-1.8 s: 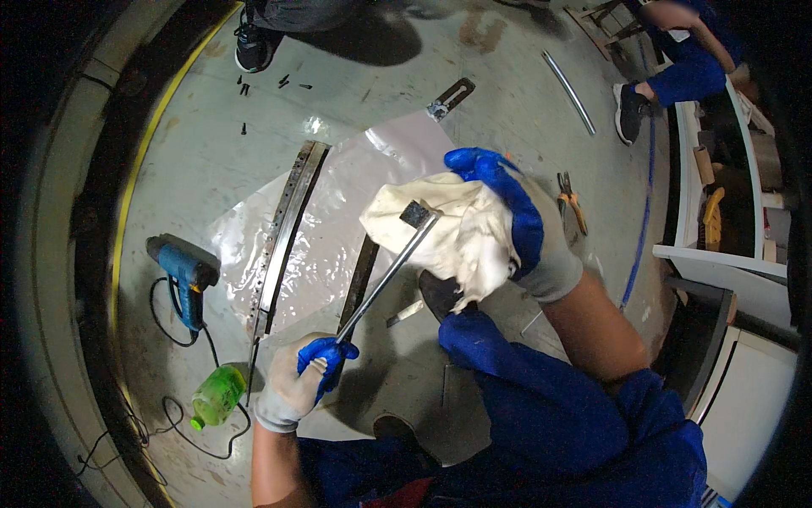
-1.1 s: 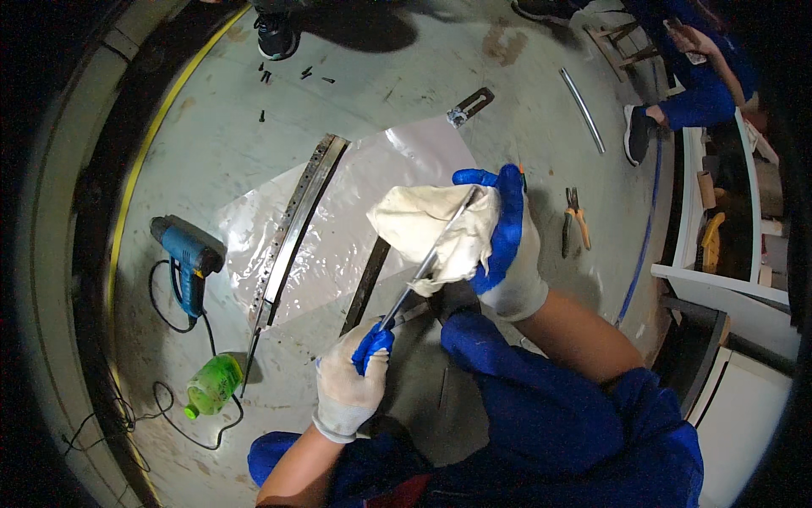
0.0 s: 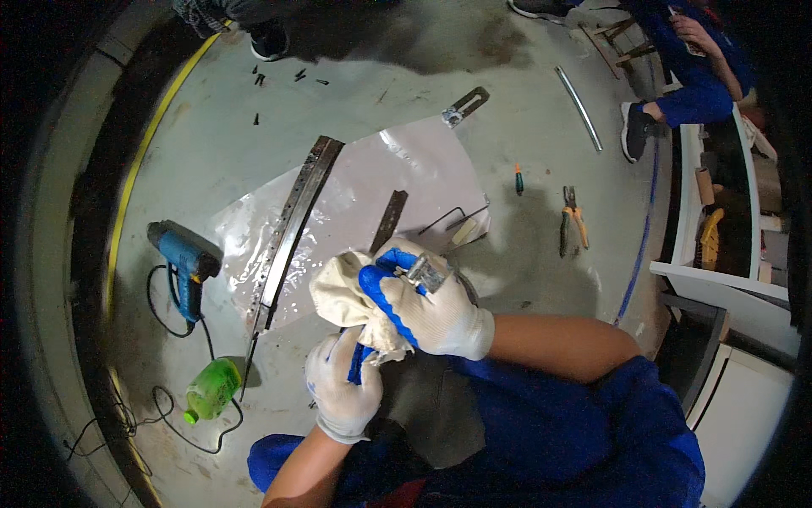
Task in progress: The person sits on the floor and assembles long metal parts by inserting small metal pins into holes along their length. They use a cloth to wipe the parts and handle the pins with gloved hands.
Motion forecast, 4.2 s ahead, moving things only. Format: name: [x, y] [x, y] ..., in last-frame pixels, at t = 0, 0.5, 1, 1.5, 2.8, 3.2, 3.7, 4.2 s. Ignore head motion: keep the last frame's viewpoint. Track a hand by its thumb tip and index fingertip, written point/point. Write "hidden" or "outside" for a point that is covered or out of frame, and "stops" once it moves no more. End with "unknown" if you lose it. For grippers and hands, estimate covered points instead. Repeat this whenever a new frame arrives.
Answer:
steel rod with small square end plate: [414, 276] [339, 307] [335, 317] [352, 315] [331, 285] [362, 300] [380, 313] [344, 320]
white wiping cloth: [355, 300] [395, 308] [379, 223] [395, 289] [435, 218] [381, 290] [364, 311] [365, 260]
left hand: [369, 361]/[359, 329] [337, 343]/[322, 309] [329, 348]/[318, 316] [335, 348]/[332, 314] [329, 326]/[330, 306] [352, 331]/[379, 325] [380, 353]/[387, 337] [341, 341]/[317, 312]
right hand: [368, 290]/[368, 275] [393, 298]/[394, 270] [435, 225]/[423, 202] [396, 243]/[404, 237] [475, 172]/[455, 172] [390, 268]/[368, 253] [378, 301]/[375, 294] [375, 329]/[364, 302]

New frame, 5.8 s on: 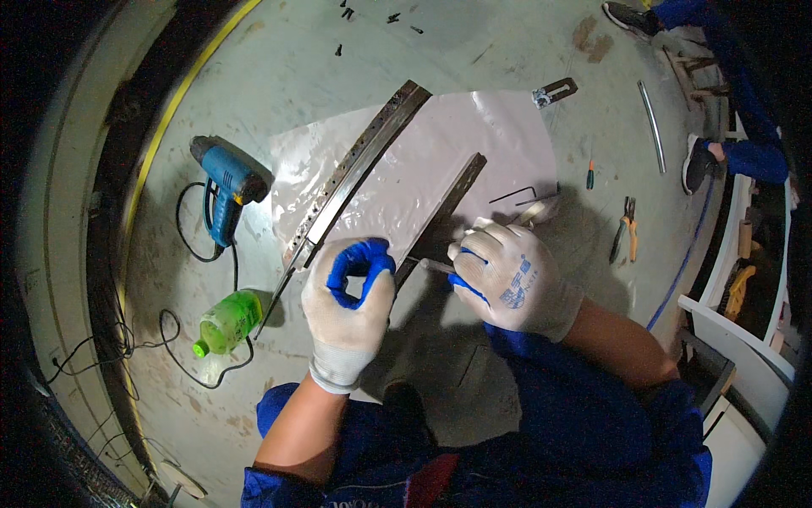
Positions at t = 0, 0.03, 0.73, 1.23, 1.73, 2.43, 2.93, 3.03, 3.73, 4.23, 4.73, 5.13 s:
steel rod with small square end plate: [434, 265] [434, 265] [423, 278] [376, 252] [414, 272] [422, 309] [402, 279] [383, 288] [385, 273] [393, 267] [425, 286] [422, 294]
white wiping cloth: [477, 230] [477, 229] [469, 254] [461, 277] [444, 265] [455, 284] [500, 190] [551, 185] [581, 249] stops
utility knife blade: [535, 211] [535, 211] [535, 211] [535, 211] [535, 211] [535, 211] [535, 211] [535, 211] [504, 213] [471, 216] [429, 301] [427, 307]
left hand: [391, 278]/[382, 251] [384, 272]/[376, 244] [413, 289]/[419, 264] [371, 255]/[382, 239] [402, 290]/[399, 258] [414, 316]/[420, 277] [390, 303]/[394, 265] [371, 301]/[373, 267] [374, 287]/[374, 256] [377, 287]/[389, 245] [413, 312]/[419, 260] [429, 325]/[421, 266]
right hand: [465, 290]/[467, 270] [463, 289]/[465, 268] [433, 313]/[440, 292] [469, 251]/[468, 230] [469, 238]/[454, 210] [456, 297]/[455, 279] [531, 197]/[532, 183] [564, 190]/[569, 184] [523, 221]/[521, 209] [485, 228]/[471, 215] [449, 298]/[419, 291] [445, 309]/[439, 317]

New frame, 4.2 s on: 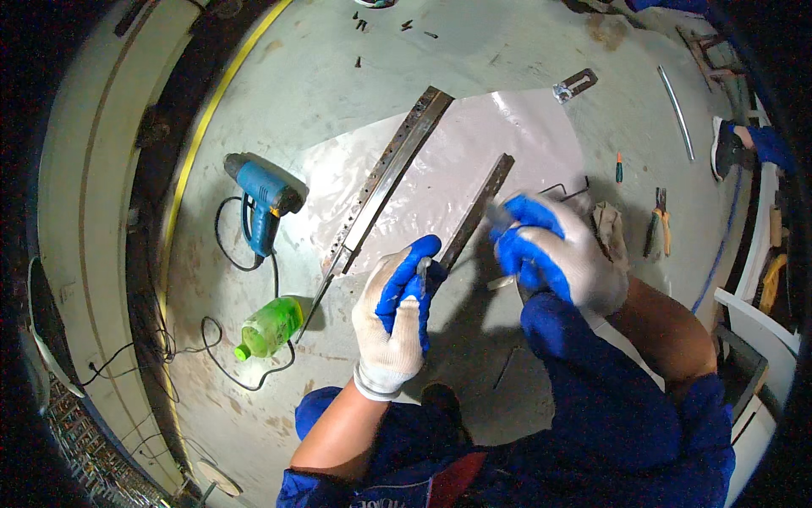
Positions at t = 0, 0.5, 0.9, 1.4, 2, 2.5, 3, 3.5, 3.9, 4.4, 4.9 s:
steel rod with small square end plate: [426, 271] [456, 288] [453, 296] [455, 297] [449, 305] [448, 307] [446, 312] [450, 312] [449, 313] [451, 314] [444, 314]
utility knife blade: [500, 218] [453, 302] [450, 307] [453, 308] [448, 315] [449, 317] [448, 322] [463, 304] [452, 330] [450, 330] [443, 327]
left hand: [411, 290]/[422, 249] [444, 314]/[450, 263] [459, 326]/[452, 269] [467, 329]/[456, 268] [469, 339]/[444, 288] [474, 341]/[447, 299] [477, 345]/[447, 306] [461, 328]/[444, 297] [443, 341]/[450, 287] [443, 347]/[450, 290] [463, 353]/[451, 294]
right hand: [515, 229]/[501, 216] [479, 300]/[451, 293] [475, 310]/[470, 318] [478, 316]/[459, 306] [471, 322]/[477, 331] [474, 326]/[472, 333] [473, 331]/[471, 338] [489, 313]/[484, 326] [475, 334]/[482, 340] [474, 334]/[476, 339] [465, 326]/[470, 334]

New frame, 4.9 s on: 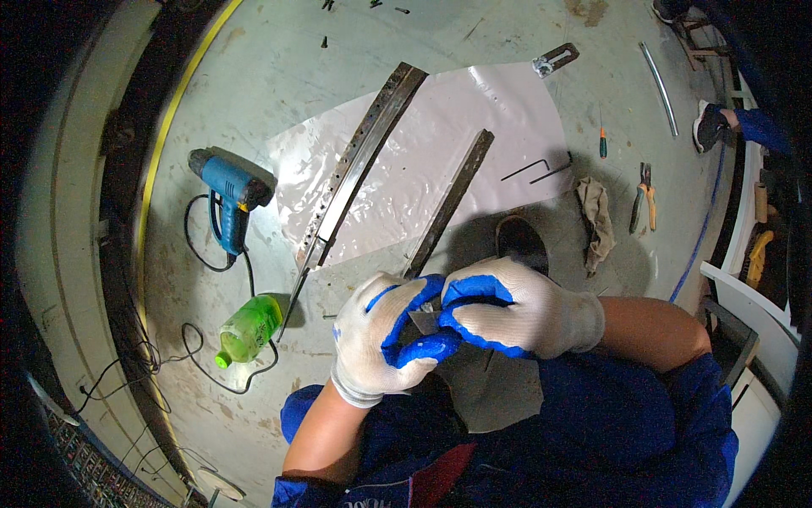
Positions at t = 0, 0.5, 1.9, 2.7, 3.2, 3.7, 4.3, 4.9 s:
steel rod with small square end plate: [426, 309] [426, 316] [401, 317] [418, 292] [433, 285] [435, 281] [436, 281] [417, 283]
utility knife blade: [426, 323] [426, 328] [462, 258] [440, 290] [441, 301] [440, 294] [438, 291] [427, 276]
left hand: [451, 349]/[432, 286] [460, 346]/[434, 308] [427, 325]/[429, 270] [430, 309]/[416, 247] [428, 316]/[414, 251] [436, 315]/[417, 270] [436, 313]/[413, 272] [421, 304]/[406, 273]
right hand: [450, 322]/[456, 329] [454, 329]/[449, 332] [481, 281]/[476, 266] [480, 312]/[460, 275] [472, 323]/[458, 278] [467, 317]/[459, 274] [470, 313]/[462, 274] [458, 289]/[466, 272]

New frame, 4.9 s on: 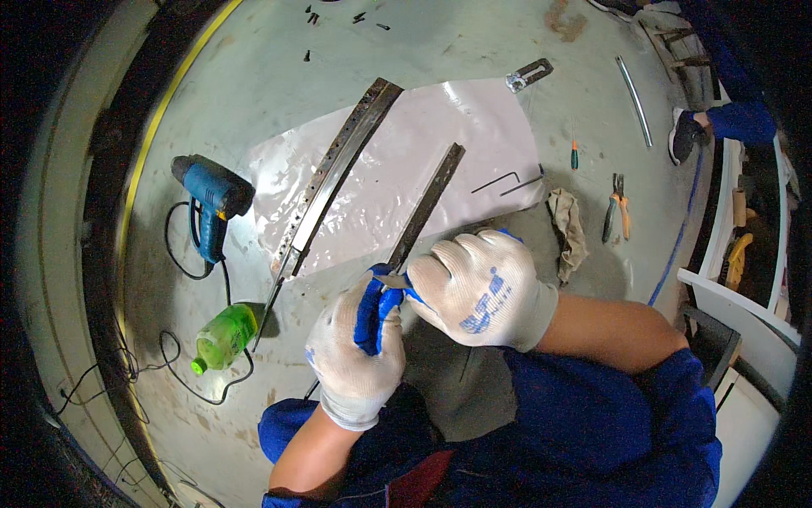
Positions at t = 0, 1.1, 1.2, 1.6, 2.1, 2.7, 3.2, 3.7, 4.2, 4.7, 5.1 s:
steel rod with small square end plate: [384, 287] [375, 284] [376, 283] [382, 284] [383, 299] [358, 319] [337, 326] [301, 308] [294, 315] [315, 255] [310, 251]
utility knife blade: [395, 281] [401, 282] [402, 282] [406, 283] [423, 250] [416, 296] [384, 282] [317, 267] [304, 262] [330, 200] [328, 256]
left hand: [389, 308]/[374, 277] [381, 297]/[371, 272] [380, 297]/[372, 274] [387, 300]/[382, 276] [387, 308]/[375, 278] [384, 331]/[379, 292] [372, 338]/[360, 297] [319, 314]/[281, 290] [307, 323]/[269, 318] [339, 279]/[298, 237] [317, 286]/[289, 247]
right hand: [425, 294]/[432, 277] [435, 308]/[426, 268] [433, 306]/[425, 266] [440, 305]/[430, 268] [436, 295]/[428, 274] [421, 328]/[409, 285] [400, 325]/[391, 282] [318, 306]/[290, 274] [309, 305]/[298, 288] [326, 250]/[309, 231] [343, 263]/[313, 237]

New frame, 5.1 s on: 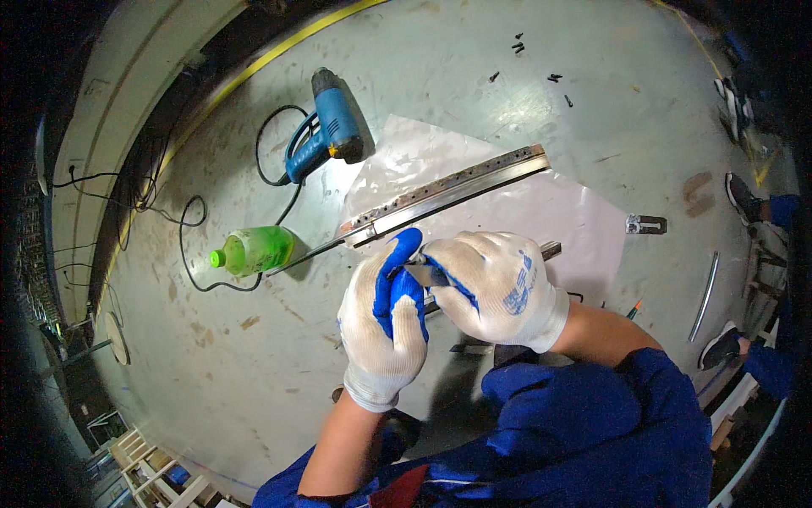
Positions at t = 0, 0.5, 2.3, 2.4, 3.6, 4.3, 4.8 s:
steel rod with small square end plate: [416, 260] [411, 266] [385, 277] [392, 275] [406, 285] [401, 285] [404, 297]
utility knife blade: [428, 276] [417, 275] [444, 250] [433, 269] [422, 288] [418, 285] [421, 270]
left hand: [402, 293]/[399, 242] [429, 290]/[403, 243] [404, 287]/[386, 259] [406, 286]/[391, 256] [431, 299]/[412, 269] stops
right hand: [435, 290]/[427, 252] [433, 297]/[424, 256] [453, 257]/[451, 233] [448, 270]/[443, 243] [448, 302]/[439, 271] [450, 306]/[437, 272] [451, 283]/[450, 258]

